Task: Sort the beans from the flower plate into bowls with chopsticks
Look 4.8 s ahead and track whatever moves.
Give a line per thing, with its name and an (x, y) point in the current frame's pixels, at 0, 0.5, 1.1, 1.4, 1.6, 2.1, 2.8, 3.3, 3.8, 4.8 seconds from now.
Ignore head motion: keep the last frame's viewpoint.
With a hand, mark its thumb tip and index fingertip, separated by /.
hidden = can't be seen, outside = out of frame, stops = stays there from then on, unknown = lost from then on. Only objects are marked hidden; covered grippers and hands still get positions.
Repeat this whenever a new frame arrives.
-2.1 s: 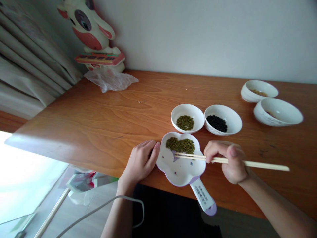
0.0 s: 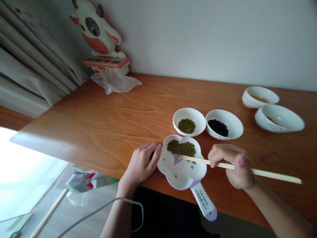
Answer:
pair of wooden chopsticks: (235, 168) (238, 164) (226, 169) (221, 168) (235, 166) (237, 165) (234, 168) (245, 160) (235, 164) (241, 170)
right hand: (239, 157)/(214, 170) (255, 151)/(220, 168) (227, 162)/(205, 171) (221, 164)/(202, 169) (241, 156)/(213, 168) (248, 157)/(216, 167) (238, 161)/(211, 170) (269, 146)/(223, 163) (246, 158)/(216, 167) (245, 164)/(218, 172)

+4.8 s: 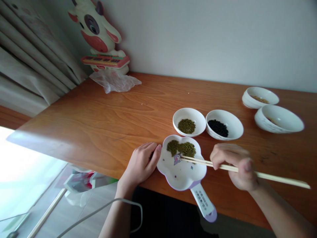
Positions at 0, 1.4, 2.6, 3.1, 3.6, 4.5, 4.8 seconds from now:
pair of wooden chopsticks: (241, 171) (253, 158) (232, 173) (237, 168) (238, 157) (231, 165) (228, 168)
right hand: (245, 165)/(218, 173) (315, 151)/(244, 162) (238, 170)/(210, 172) (257, 154)/(223, 175) (253, 139)/(223, 162) (235, 153)/(212, 166) (228, 160)/(208, 169)

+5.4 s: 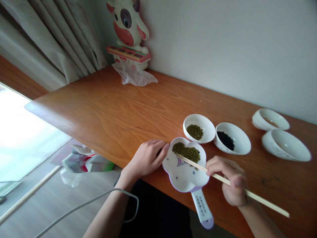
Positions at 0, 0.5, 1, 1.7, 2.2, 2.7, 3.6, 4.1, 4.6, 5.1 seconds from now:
pair of wooden chopsticks: (229, 182) (238, 182) (238, 182) (266, 163) (228, 181) (229, 180) (235, 174) (227, 180) (223, 181) (242, 177)
right hand: (239, 180)/(209, 179) (259, 179)/(217, 180) (251, 175)/(215, 180) outside/(263, 161) (231, 176)/(207, 174) (238, 176)/(210, 178) (249, 161)/(220, 176) (228, 169)/(209, 176) (222, 174)/(205, 176) (257, 166)/(222, 176)

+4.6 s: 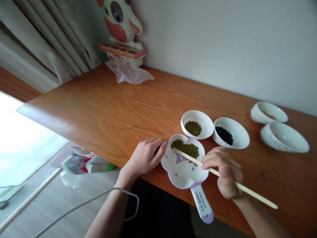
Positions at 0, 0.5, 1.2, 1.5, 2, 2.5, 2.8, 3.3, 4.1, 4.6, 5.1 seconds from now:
pair of wooden chopsticks: (222, 176) (240, 171) (234, 172) (233, 173) (232, 174) (236, 177) (253, 164) (257, 156) (227, 173) (230, 176) (251, 169)
right hand: (220, 170)/(204, 172) (256, 160)/(221, 171) (249, 164)/(215, 170) (247, 166)/(214, 171) (247, 168)/(212, 172) (248, 170)/(215, 175) (292, 155)/(243, 164) (286, 148)/(247, 150) (241, 165)/(211, 173) (240, 169)/(211, 177) (296, 163)/(237, 167)

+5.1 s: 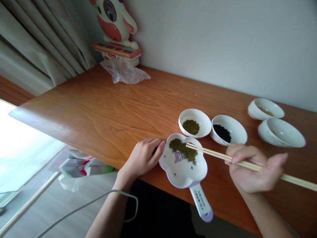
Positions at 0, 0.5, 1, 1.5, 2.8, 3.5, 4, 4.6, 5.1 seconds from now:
pair of wooden chopsticks: (249, 165) (256, 155) (249, 157) (224, 171) (254, 157) (252, 155) (246, 156) (241, 157) (238, 156)
right hand: (293, 158)/(235, 165) (293, 148)/(246, 151) (278, 146)/(237, 152) (243, 166)/(207, 171) (290, 149)/(241, 152) (277, 144)/(235, 147) (267, 147)/(228, 148) (249, 147)/(224, 149) (248, 147)/(222, 149)

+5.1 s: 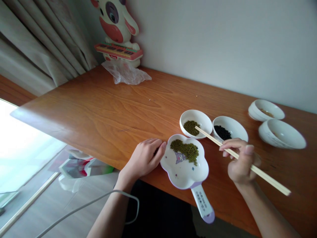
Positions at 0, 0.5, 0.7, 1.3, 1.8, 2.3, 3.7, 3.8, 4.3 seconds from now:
pair of wooden chopsticks: (240, 158) (243, 164) (241, 170) (224, 169) (227, 171) (255, 161) (233, 166) (225, 168) (222, 171)
right hand: (249, 149)/(223, 150) (267, 155)/(227, 160) (261, 163)/(221, 167) (241, 165)/(210, 170) (238, 163)/(210, 171) (293, 156)/(239, 156) (252, 159)/(215, 166) (244, 163)/(210, 168) (228, 165)/(205, 171)

